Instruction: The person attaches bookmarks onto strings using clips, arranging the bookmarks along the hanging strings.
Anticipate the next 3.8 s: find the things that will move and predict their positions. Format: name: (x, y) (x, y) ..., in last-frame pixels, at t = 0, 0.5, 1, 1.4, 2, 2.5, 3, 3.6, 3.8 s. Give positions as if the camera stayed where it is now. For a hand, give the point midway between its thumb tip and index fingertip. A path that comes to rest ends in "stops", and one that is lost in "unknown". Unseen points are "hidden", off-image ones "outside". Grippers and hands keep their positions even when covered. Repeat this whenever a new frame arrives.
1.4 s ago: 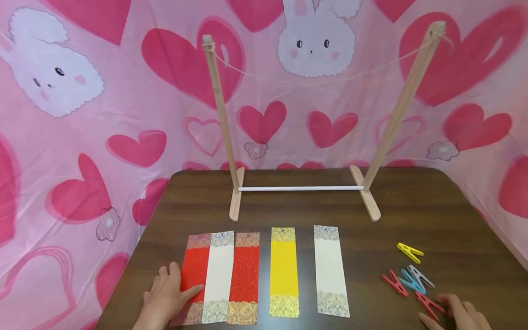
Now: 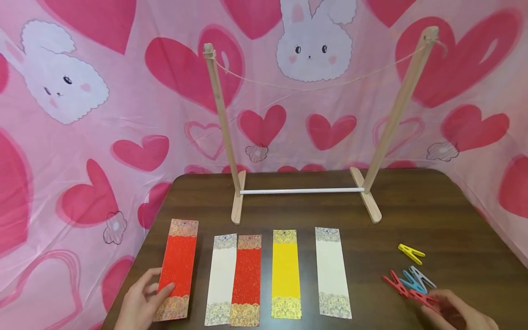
red bookmark: (177, 269) (182, 250) (185, 237) (189, 225) (195, 203) (197, 184) (200, 166) (212, 135) (215, 129)
red clothespin: (422, 299) (421, 282) (418, 267) (407, 243) (390, 210) (367, 181) (338, 146) (300, 93) (283, 75)
left hand: (170, 282) (175, 265) (179, 253) (181, 242) (187, 221) (190, 202) (194, 184) (207, 153) (210, 146)
right hand: (429, 304) (424, 290) (423, 277) (412, 252) (397, 217) (373, 183) (346, 154) (307, 97) (288, 77)

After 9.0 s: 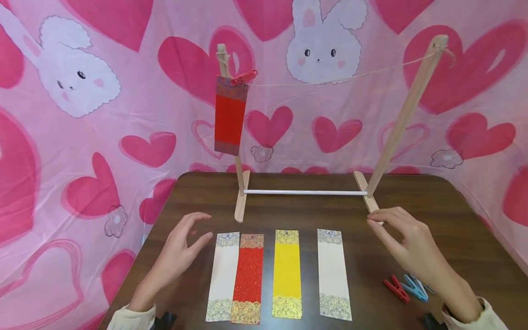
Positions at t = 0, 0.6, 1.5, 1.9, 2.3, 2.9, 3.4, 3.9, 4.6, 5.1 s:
white bookmark: (224, 276) (224, 276) (225, 275) (234, 281) (237, 284) (242, 286) (235, 274) (216, 262) (225, 252) (223, 242)
red clothespin: (397, 288) (397, 288) (385, 271) (387, 271) (386, 272) (386, 272) (386, 275) (384, 268) (386, 262) (401, 247)
left hand: (208, 227) (215, 243) (221, 246) (218, 253) (223, 261) (224, 265) (222, 247) (216, 234) (214, 226) (215, 215)
right hand: (372, 227) (401, 269) (392, 279) (391, 279) (390, 276) (390, 275) (387, 279) (390, 276) (388, 272) (403, 255)

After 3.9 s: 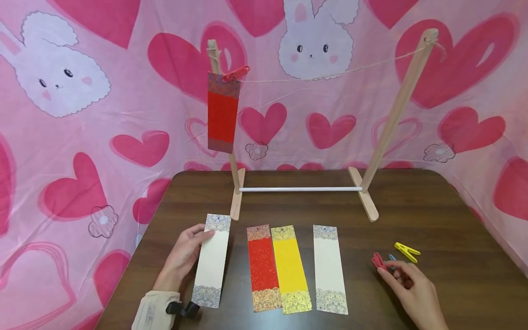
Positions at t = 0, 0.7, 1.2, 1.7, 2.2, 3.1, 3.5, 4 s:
white bookmark: (212, 260) (221, 250) (219, 240) (214, 233) (213, 226) (220, 211) (226, 200) (238, 184)
red clothespin: (379, 262) (380, 255) (395, 239) (400, 224) (396, 222) (382, 193) (375, 183) (359, 163)
left hand: (212, 233) (210, 225) (210, 214) (206, 208) (203, 201) (215, 186) (221, 174) (233, 159)
right hand: (385, 270) (383, 265) (397, 249) (401, 229) (401, 217) (385, 198) (379, 187) (365, 163)

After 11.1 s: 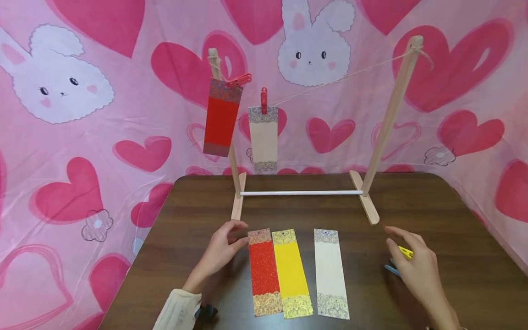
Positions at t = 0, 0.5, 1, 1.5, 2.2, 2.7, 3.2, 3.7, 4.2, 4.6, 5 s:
red gold-speckled bookmark: (263, 270) (263, 270) (264, 271) (266, 273) (261, 254) (260, 247) (260, 239) (261, 235) (263, 232) (263, 231) (261, 227)
blue clothespin: (393, 270) (393, 270) (393, 270) (392, 266) (392, 255) (394, 249) (404, 245) (410, 242) (407, 232) (406, 229) (410, 221)
left hand: (247, 235) (258, 233) (257, 239) (255, 242) (252, 223) (253, 216) (253, 208) (256, 205) (260, 203) (260, 201) (259, 198)
right hand: (391, 235) (387, 252) (395, 255) (400, 271) (401, 265) (399, 258) (409, 247) (413, 246) (412, 235) (412, 230) (415, 213)

